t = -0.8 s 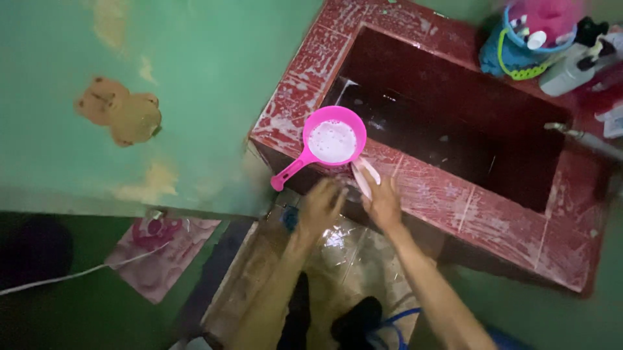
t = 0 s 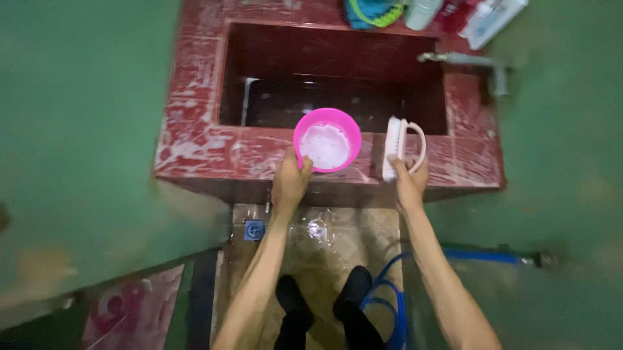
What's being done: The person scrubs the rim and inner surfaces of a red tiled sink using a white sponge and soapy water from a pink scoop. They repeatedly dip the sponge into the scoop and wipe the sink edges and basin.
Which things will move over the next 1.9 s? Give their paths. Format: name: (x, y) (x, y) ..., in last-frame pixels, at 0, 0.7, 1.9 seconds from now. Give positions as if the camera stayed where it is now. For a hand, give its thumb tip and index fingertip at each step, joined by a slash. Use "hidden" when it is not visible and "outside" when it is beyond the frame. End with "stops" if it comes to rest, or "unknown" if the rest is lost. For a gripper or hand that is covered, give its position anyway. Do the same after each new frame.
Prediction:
pink plastic scoop: (327, 141) (457, 153) (452, 147)
white scrub brush with loop handle: (401, 148) (499, 158) (309, 172)
left hand: (304, 159)/(299, 154) (425, 164)/(414, 154) (260, 183)/(254, 175)
right hand: (392, 158)/(409, 152) (483, 165)/(505, 163) (319, 190)/(305, 167)

